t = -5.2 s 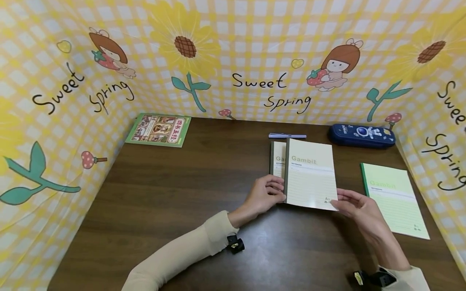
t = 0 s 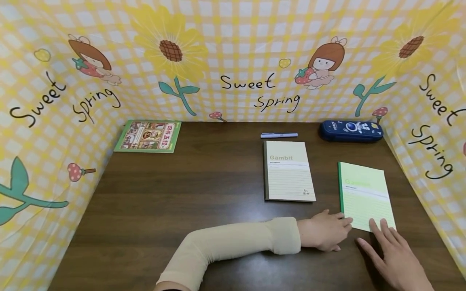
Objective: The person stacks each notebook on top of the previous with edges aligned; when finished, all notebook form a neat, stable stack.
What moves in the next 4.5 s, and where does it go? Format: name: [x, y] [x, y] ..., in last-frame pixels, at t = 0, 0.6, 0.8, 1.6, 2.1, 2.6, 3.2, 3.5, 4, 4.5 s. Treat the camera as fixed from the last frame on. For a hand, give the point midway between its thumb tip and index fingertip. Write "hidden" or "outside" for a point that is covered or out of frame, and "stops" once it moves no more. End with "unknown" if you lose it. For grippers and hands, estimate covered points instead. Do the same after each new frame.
green Gambit notebook: [366, 197] [356, 200] [355, 201] [355, 203] [357, 211] [362, 217] [349, 204] [333, 191] [303, 174] [291, 169]
left hand: [337, 238] [327, 243] [331, 243] [338, 211] [326, 209] [327, 220] [314, 210] [298, 199] [271, 184] [260, 179]
right hand: [356, 227] [345, 234] [348, 233] [373, 215] [372, 223] [377, 226] [362, 213] [344, 202] [315, 181] [303, 173]

